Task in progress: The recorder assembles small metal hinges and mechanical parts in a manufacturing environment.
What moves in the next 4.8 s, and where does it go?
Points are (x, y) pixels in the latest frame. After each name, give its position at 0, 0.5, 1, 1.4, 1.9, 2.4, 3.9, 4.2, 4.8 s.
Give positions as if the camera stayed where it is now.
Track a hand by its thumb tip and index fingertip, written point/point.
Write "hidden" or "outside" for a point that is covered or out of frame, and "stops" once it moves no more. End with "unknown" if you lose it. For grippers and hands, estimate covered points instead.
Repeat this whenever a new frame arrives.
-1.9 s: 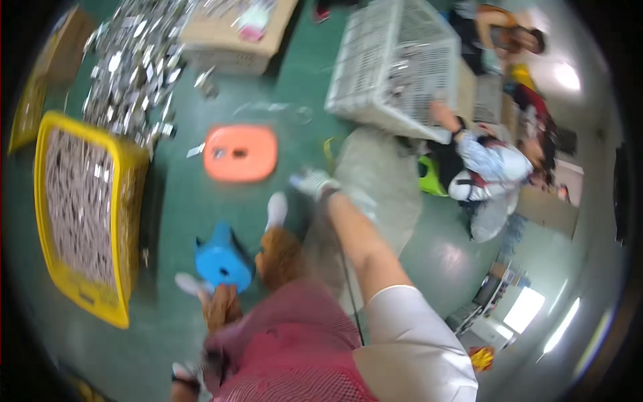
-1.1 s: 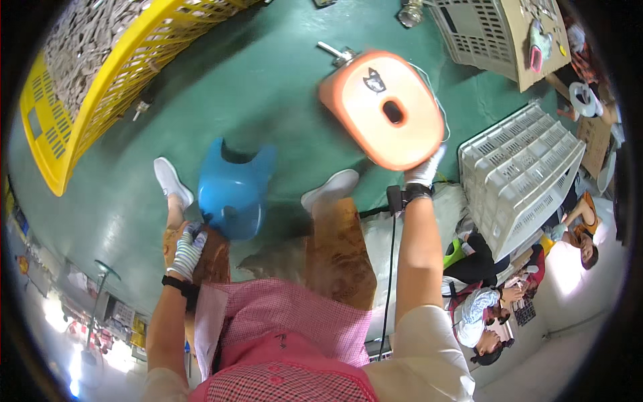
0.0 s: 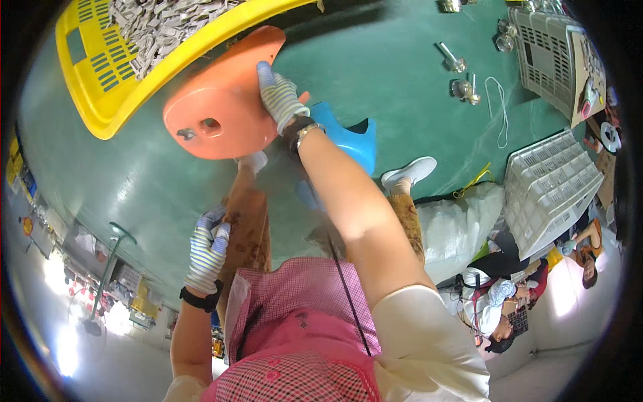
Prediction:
orange plastic stool: (223, 106) (234, 92) stops
blue plastic stool: (344, 149) (343, 169) (463, 176) (492, 242) (556, 294) (570, 308) hidden (492, 184) (492, 184)
left hand: (223, 226)/(221, 211) (251, 219)/(251, 202) (431, 250)/(467, 208) (525, 312)/(555, 285) unknown
right hand: (263, 72)/(262, 77) (351, 137)/(363, 143) (503, 225)/(482, 206) (520, 283)/(507, 257) (548, 333)/(552, 307) (548, 305)/(549, 282) (559, 200)/(557, 181) (480, 275)/(474, 260) (462, 342)/(452, 336)

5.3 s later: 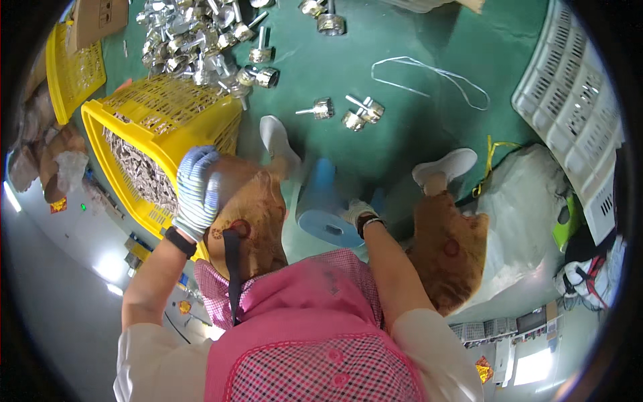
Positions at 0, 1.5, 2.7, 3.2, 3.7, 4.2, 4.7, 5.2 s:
striped work gloves: hidden hidden (360, 165) (199, 18) (430, 95) (512, 119) (470, 127) (528, 156)
left hand: (220, 179)/(216, 157) (151, 226)/(135, 203) (308, 114)/(338, 85) unknown
right hand: (337, 211)/(352, 202) (325, 101)/(329, 89) (381, 142)/(311, 93) (343, 178)/(361, 126) (441, 90)/(421, 44) (533, 99)/(517, 88) (435, 121)/(463, 83) (542, 146)/(521, 118)

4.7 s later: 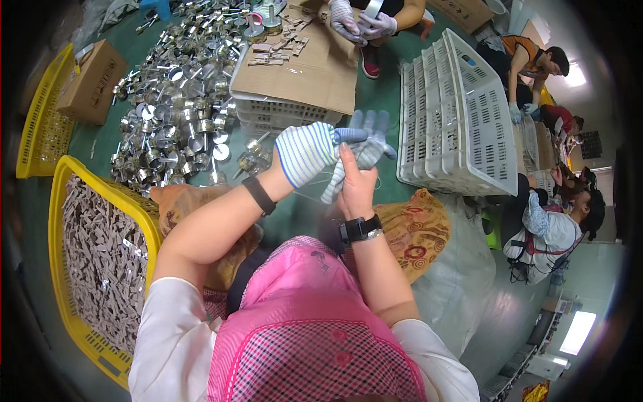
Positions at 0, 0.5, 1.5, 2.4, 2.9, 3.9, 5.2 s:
striped work gloves: (364, 149) (399, 153) (327, 196) (399, 258) (360, 297) (324, 263) hidden
left hand: (347, 151)/(337, 134) (367, 150)/(379, 121) (317, 205)/(317, 191) (338, 280)/(347, 281) (354, 281)/(358, 278) (322, 271)/(339, 252) (287, 126)/(290, 120)
right hand: (348, 148)/(354, 136) (400, 141)/(386, 142) (340, 186)/(348, 178) (415, 251)/(390, 245) (373, 274)/(375, 268) (332, 261)/(339, 252) (368, 34)/(354, 41)

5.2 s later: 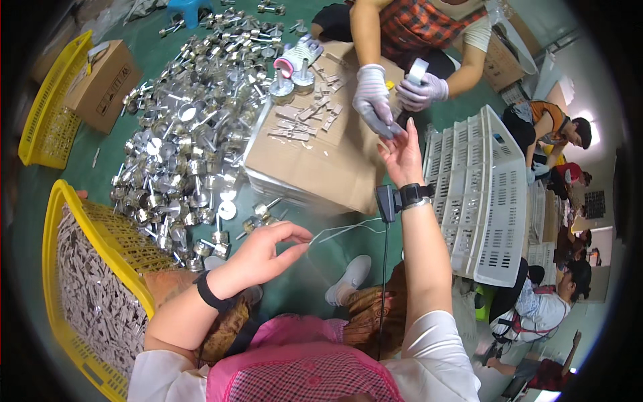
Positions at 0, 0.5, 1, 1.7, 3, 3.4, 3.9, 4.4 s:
strip of clear tape: hidden (380, 158) (402, 179) (403, 184) (373, 190) (356, 181) (344, 187) (360, 207)
left hand: (303, 247)/(307, 237) (314, 247)/(317, 237) (360, 227)/(358, 221) (393, 215)/(392, 219) (368, 206)/(369, 212) (352, 199)/(353, 202) (339, 211)/(338, 214) (352, 223)/(352, 219)
right hand: (410, 122)/(392, 124) (380, 154)/(376, 158) (402, 183)/(402, 189) (396, 201)/(392, 203) (377, 171)/(382, 169) (362, 171)/(370, 167) (355, 192)/(358, 182) (384, 225)/(384, 208)

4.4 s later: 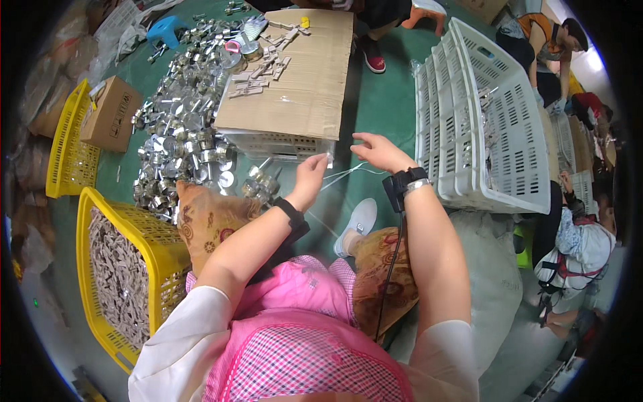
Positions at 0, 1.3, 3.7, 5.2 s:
strip of clear tape: (331, 141) (336, 145) (303, 137) (303, 137)
left hand: (325, 158)/(328, 156) (332, 155)/(335, 149) (320, 152)/(321, 144) (324, 152)/(324, 144)
right hand: (352, 149)/(354, 135) (337, 183)/(342, 159) (442, 69)/(439, 75) (318, 215)/(318, 214)

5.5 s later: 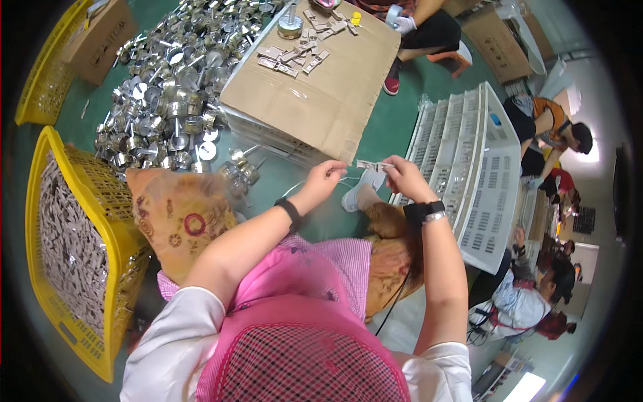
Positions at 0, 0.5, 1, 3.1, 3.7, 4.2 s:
flat metal hinge: (374, 166) (362, 143) (358, 144) (354, 143) (352, 141) (362, 147)
right hand: (386, 168)/(382, 168) (378, 148)/(373, 150) (370, 150)/(368, 155) (366, 149)/(365, 153) (364, 146)/(364, 152) (364, 113)/(373, 105)

